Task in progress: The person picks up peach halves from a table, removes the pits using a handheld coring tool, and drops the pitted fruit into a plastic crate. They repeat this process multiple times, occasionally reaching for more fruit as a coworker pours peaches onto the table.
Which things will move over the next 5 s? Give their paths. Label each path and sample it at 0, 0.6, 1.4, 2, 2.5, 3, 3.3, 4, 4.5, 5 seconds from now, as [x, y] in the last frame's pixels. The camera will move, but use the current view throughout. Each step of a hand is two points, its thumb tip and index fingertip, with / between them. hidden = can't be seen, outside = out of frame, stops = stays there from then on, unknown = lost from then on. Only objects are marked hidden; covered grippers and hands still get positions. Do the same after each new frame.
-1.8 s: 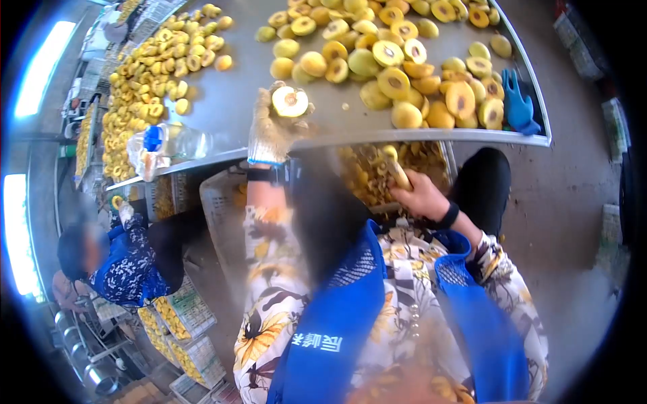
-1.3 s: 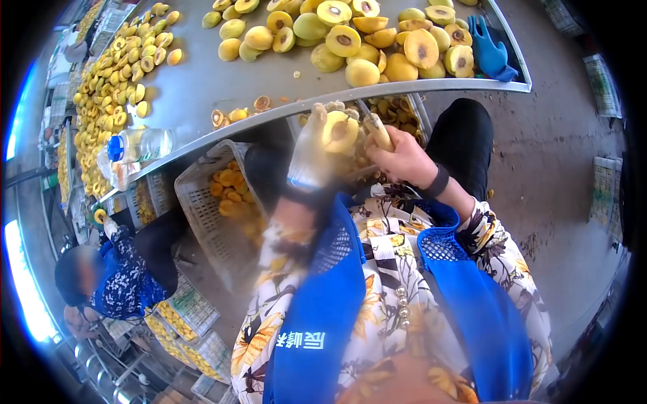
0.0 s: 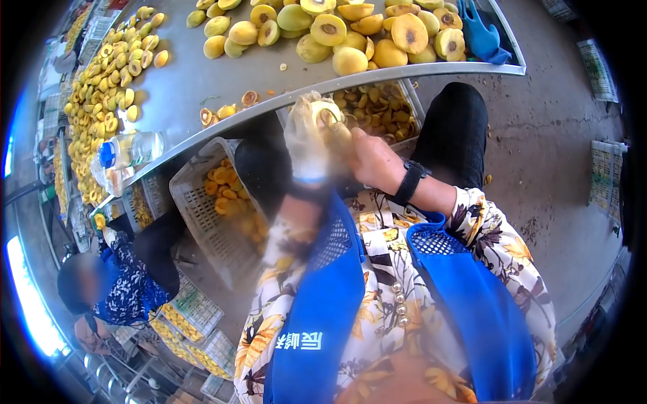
wooden-handled coring tool: [338, 131] [334, 138] [332, 141] [338, 142] [366, 80] [336, 84] [330, 113] [322, 132] [328, 144] [339, 110]
yellow peach half: [268, 33] [268, 33] [268, 33] [268, 33] [285, 44] [313, 105] [312, 100] [315, 109] hidden hidden
greenish-yellow peach half: [235, 48] [235, 48] [235, 48] [235, 48] [235, 48] [235, 48] [235, 48] [235, 48] [235, 48] [248, 50]
left hand: [302, 101]/[317, 97] [301, 89]/[326, 98] [306, 95]/[322, 99] [217, 84]/[204, 80] [292, 52]/[285, 35] [294, 92]/[317, 86] [288, 90]/[302, 83] [286, 92]/[310, 97] [207, 84]/[190, 83] [238, 46]/[243, 39]
right hand: [349, 155]/[355, 145] [344, 155]/[347, 149] [332, 168]/[332, 168] [343, 161]/[354, 152] [355, 99]/[358, 94] [331, 104]/[339, 92] [340, 137]/[349, 123] [329, 152]/[334, 161] [335, 156]/[335, 146] [335, 129]/[344, 116]

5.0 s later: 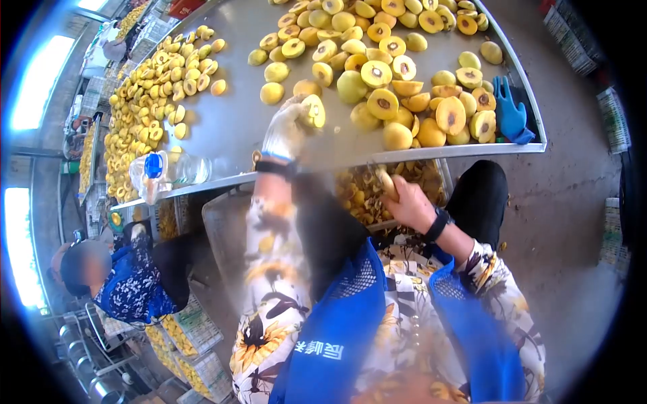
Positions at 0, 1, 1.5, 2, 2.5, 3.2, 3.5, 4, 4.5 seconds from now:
wooden-handled coring tool: [385, 182] [366, 188] [368, 196] [368, 201] [375, 204] [383, 155] [383, 149] [387, 170] [394, 166]
greenish-yellow peach half: [313, 111] [363, 172] [366, 175] [366, 178] hidden hidden hidden hidden hidden
orange-yellow peach half: [306, 90] [306, 90] [306, 90] [306, 90] [306, 90] [343, 163] [359, 175] [368, 189] [365, 185]
left hand: [306, 106]/[310, 98] [349, 151]/[363, 151] [356, 152]/[366, 159] [349, 153]/[364, 159] [258, 152]/[245, 147] [327, 130]/[345, 141] [335, 160]/[352, 155] [355, 168]/[361, 164] [338, 165]/[371, 165]
right hand: [380, 198]/[388, 187] [374, 208]/[378, 197] [370, 216]/[369, 207] [367, 227]/[366, 224] [371, 217]/[376, 214] [370, 176]/[377, 147] [368, 171]/[374, 153] [375, 189]/[381, 161] [384, 183]/[397, 164]

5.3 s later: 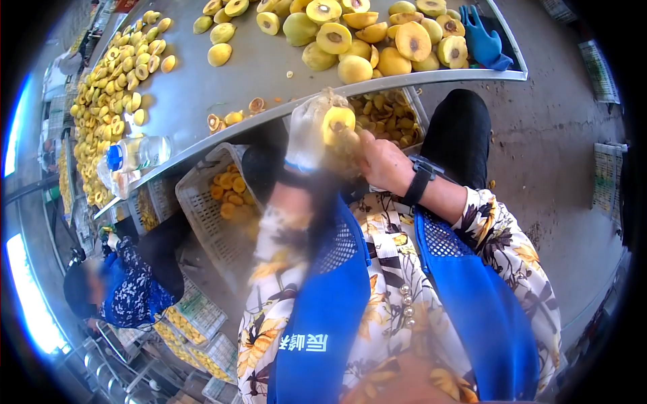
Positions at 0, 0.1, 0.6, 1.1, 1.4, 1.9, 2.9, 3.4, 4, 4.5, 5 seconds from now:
wooden-handled coring tool: [349, 139] [345, 144] [349, 123] [370, 129] [391, 118] [383, 112] [344, 101] [351, 94] [336, 94] [354, 114] [448, 101]
orange-yellow peach half: [339, 125] [335, 130] [346, 99] [380, 101] [380, 91] [296, 107] [317, 113] [322, 123] [342, 120] [219, 172] hidden
left hand: [331, 97]/[344, 107] [334, 95]/[342, 108] [323, 77]/[339, 85] [358, 65]/[372, 79] [359, 61]/[378, 71] [249, 97]/[290, 90] [291, 108]/[300, 101] [310, 109]/[320, 108] [320, 107]/[316, 97] [222, 164]/[207, 160] [364, 46]/[350, 28]
right hand: [361, 160]/[364, 145] [358, 159]/[359, 148] [348, 149]/[341, 134] [362, 158]/[362, 153] [378, 144]/[380, 143] [373, 129]/[377, 125] [330, 122]/[338, 106] [339, 128]/[338, 119] [340, 112]/[352, 108] [360, 127]/[373, 126] [440, 112]/[441, 96]

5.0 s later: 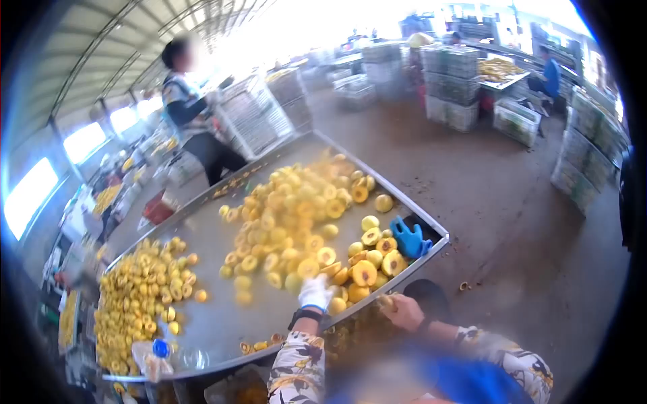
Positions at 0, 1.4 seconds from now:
wooden-handled coring tool: [386, 302] [610, 134]
right hand: [383, 311]/[382, 301] [610, 127]/[616, 141]

